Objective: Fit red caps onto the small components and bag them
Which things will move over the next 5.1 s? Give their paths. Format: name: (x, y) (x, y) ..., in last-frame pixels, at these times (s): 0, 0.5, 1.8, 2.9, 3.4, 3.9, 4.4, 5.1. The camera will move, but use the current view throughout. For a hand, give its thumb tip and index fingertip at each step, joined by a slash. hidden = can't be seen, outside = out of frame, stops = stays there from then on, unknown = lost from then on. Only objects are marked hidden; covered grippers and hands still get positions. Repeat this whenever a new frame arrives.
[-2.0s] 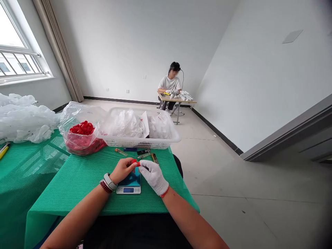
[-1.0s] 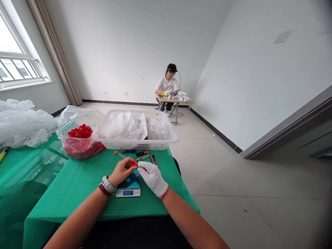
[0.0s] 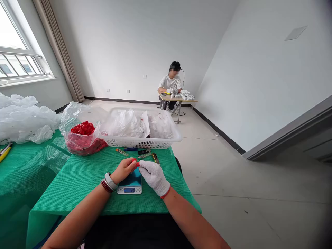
left hand: (138, 160)/(133, 169) (140, 164)/(138, 164) (139, 163)/(136, 167) (138, 164)/(138, 161) (138, 162)/(135, 167) (139, 163)/(140, 162) (141, 167)/(140, 166) (140, 167)/(139, 165)

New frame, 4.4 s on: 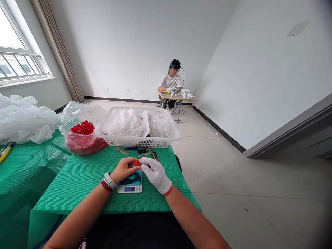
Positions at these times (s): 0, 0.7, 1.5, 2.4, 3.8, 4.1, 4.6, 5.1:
right hand: (143, 165)/(139, 161) (141, 163)/(139, 166) (139, 166)/(134, 165) (138, 169)/(134, 164) (140, 167)/(135, 166) (140, 167)/(135, 168) stops

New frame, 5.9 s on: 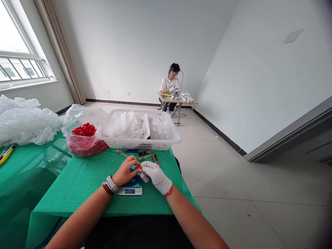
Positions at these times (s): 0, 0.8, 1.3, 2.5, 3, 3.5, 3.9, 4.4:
small red cap piece: (139, 167) (136, 166) (138, 167) (131, 156) (115, 146) (118, 148) (135, 157) (130, 170)
small translucent white bag: hidden hidden hidden hidden hidden (125, 124) (135, 131) (148, 151)
left hand: (142, 169)/(140, 168) (140, 167)/(138, 167) (140, 166)/(139, 171) (132, 156)/(132, 159) (117, 147)/(117, 147) (119, 148)/(119, 148) (136, 159)/(134, 156) (129, 172)/(135, 166)
right hand: (143, 169)/(141, 170) (141, 170)/(136, 167) (141, 169)/(140, 171) (140, 159)/(137, 158) unknown

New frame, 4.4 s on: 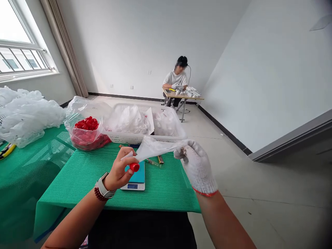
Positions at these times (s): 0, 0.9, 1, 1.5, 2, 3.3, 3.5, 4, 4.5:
small red cap piece: (134, 167) (142, 177) (142, 174) hidden hidden (151, 193) (178, 145) hidden hidden
small translucent white bag: (153, 147) (157, 170) (157, 169) (136, 169) (143, 170) (164, 180) (176, 125) (163, 124) hidden
left hand: (133, 169)/(139, 162) (143, 182)/(147, 174) (144, 181)/(148, 169) (127, 159)/(134, 140) (144, 166)/(142, 139) (145, 198)/(147, 179) (135, 171)/(137, 160) (118, 143)/(117, 140) (120, 145)/(120, 146)
right hand: (183, 146)/(180, 149) (180, 166)/(178, 172) (178, 166)/(176, 172) (166, 160)/(164, 163) (144, 170)/(143, 162) (186, 158)/(187, 158) (183, 101)/(180, 99) (168, 120)/(166, 120) (168, 124)/(166, 125)

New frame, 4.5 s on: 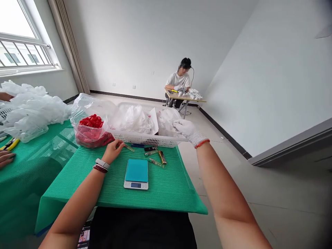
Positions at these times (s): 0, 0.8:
left hand: (125, 143)/(124, 144) (95, 123)/(96, 122)
right hand: (174, 125)/(172, 125) (159, 163)/(155, 162)

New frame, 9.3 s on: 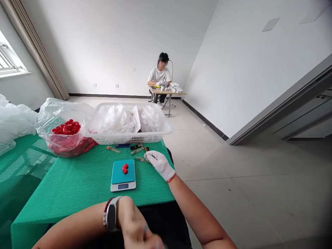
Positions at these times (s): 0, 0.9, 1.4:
left hand: (155, 237)/(164, 246) (128, 167)/(122, 166) (127, 164)/(127, 165)
right hand: (148, 156)/(144, 155) (140, 163)/(139, 159) (144, 153)/(149, 152)

